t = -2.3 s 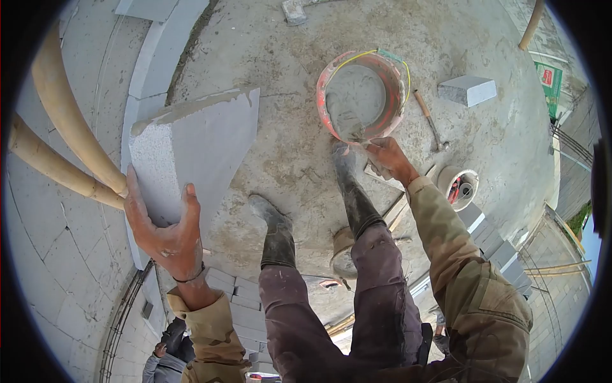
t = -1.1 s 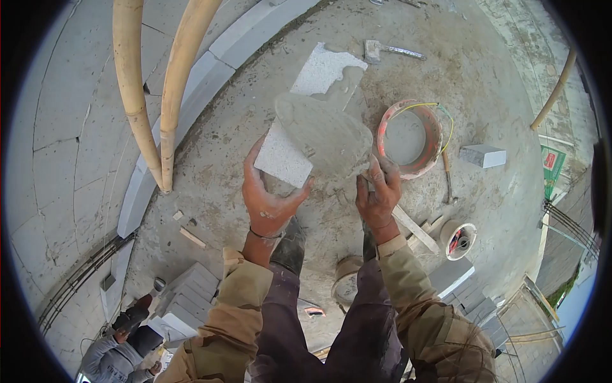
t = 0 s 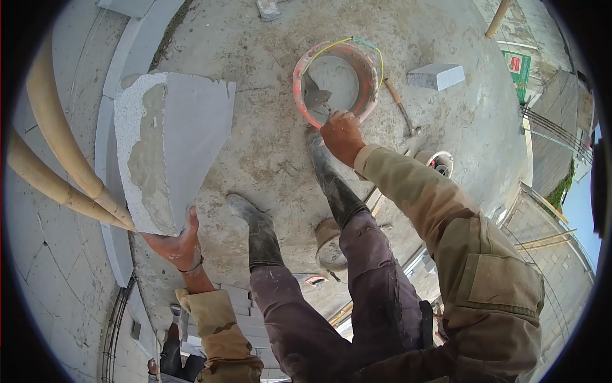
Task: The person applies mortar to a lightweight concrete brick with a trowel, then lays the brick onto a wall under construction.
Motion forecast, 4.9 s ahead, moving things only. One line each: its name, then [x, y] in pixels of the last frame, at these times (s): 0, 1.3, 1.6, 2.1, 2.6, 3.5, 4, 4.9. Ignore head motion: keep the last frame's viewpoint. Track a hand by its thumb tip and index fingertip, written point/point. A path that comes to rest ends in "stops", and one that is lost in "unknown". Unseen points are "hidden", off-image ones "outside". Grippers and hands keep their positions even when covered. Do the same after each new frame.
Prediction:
light grey lightweight concrete brick: [172, 148] [147, 161] [143, 175] [160, 156] [166, 151] [182, 131] [123, 54] [169, 49]
mortar-covered trowel: [316, 98] [175, 226] [110, 108] [188, 158] [236, 158] [318, 90] [149, 151] hidden
left hand: [190, 206]/[140, 205] [195, 216]/[135, 199] [189, 219]/[132, 199] [196, 212]/[141, 192] [196, 209]/[142, 190] [195, 168]/[181, 162] [171, 69]/[133, 68] [213, 111]/[187, 91]
right hand: [336, 135]/[340, 130] [282, 283]/[226, 267] [188, 137]/[142, 103] [287, 247]/[265, 206] [341, 211]/[325, 200] [337, 145]/[329, 121] [119, 129]/[94, 123] [147, 38]/[132, 44]

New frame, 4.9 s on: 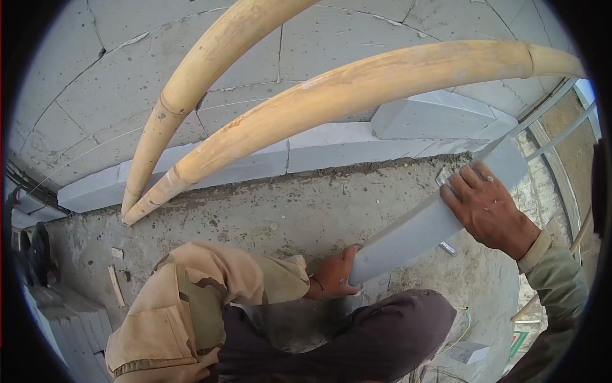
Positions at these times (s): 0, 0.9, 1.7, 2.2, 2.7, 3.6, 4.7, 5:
light grey lightweight concrete brick: [430, 220] [320, 186] [311, 192] [345, 208] [344, 190] [316, 165] [339, 165] [364, 163]
left hand: [358, 289]/[357, 248] [250, 235]/[268, 195] [251, 227]/[273, 185] [291, 208]/[322, 175] [281, 209]/[302, 169] [106, 11]/[126, 23] [263, 190]/[282, 159] [290, 163]/[317, 137]
right hand: [464, 207]/[451, 189] [394, 196]/[393, 170] [395, 201]/[397, 172] [425, 236]/[428, 196] [418, 203]/[411, 161] [408, 168]/[403, 143] [410, 173]/[406, 148] [472, 206]/[462, 154]

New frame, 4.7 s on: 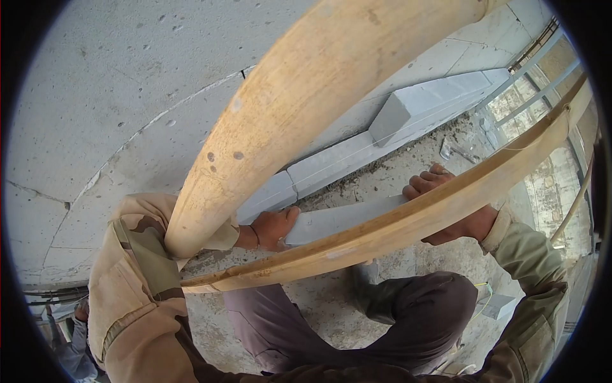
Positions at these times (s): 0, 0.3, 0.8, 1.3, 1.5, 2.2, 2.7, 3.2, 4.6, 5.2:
light grey lightweight concrete brick: [354, 218] [381, 232] [445, 173] [442, 185] [441, 199] [366, 186] [328, 180] [303, 170] [288, 164] [299, 157]
left hand: [286, 245]/[293, 209] [310, 240]/[327, 204] [382, 182]/[414, 124] [405, 189]/[423, 144] [398, 202]/[411, 158] [253, 220]/[270, 154] [212, 219]/[223, 151] [185, 216]/[199, 174] [190, 211]/[190, 175] [177, 239]/[167, 193]
right hand: [425, 227]/[419, 201] [481, 249]/[475, 203] [559, 230]/[570, 167] [539, 222]/[537, 172] [522, 238]/[523, 191] [453, 201]/[448, 152] [418, 187]/[399, 140] [384, 160]/[367, 128] [363, 138]/[340, 109] [420, 187]/[418, 163]

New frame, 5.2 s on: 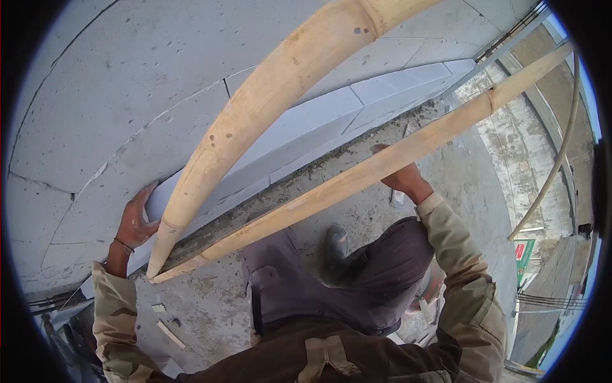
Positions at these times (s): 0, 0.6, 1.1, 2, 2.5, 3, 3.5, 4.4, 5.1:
light grey lightweight concrete brick: [268, 148] [236, 158] [216, 169] [227, 166] [220, 168] [225, 168] [236, 158] [253, 144] [253, 144]
left hand: [168, 226]/[157, 186] [168, 226]/[145, 194] [167, 230]/[150, 197] [139, 250]/[139, 245] [176, 228]/[168, 203] unknown
right hand: [375, 171]/[372, 150] [357, 118]/[348, 86] [355, 115]/[346, 85] [362, 126]/[355, 96] [351, 120]/[349, 94] [350, 118]/[346, 90] [380, 129]/[390, 97] [415, 199]/[418, 196] [422, 192]/[422, 190]

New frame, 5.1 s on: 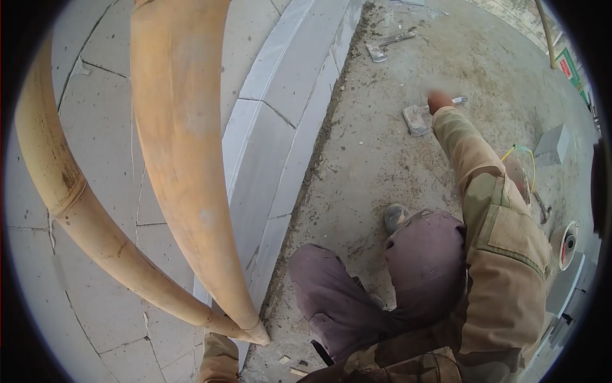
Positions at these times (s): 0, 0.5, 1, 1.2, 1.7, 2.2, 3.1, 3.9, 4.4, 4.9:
right hand: [434, 99]/[432, 96] [417, 104]/[421, 95] unknown

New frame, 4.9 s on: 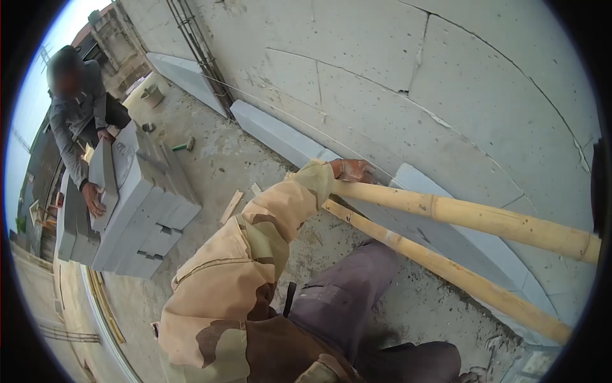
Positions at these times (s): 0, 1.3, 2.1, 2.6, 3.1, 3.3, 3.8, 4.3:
mallet with metal handle: hidden [426, 353] hidden hidden hidden hidden [402, 330] [449, 314]
left hand: [364, 191]/[370, 186] [306, 180]/[318, 165] unknown
right hand: [477, 380]/[476, 371] [408, 350]/[405, 352] unknown

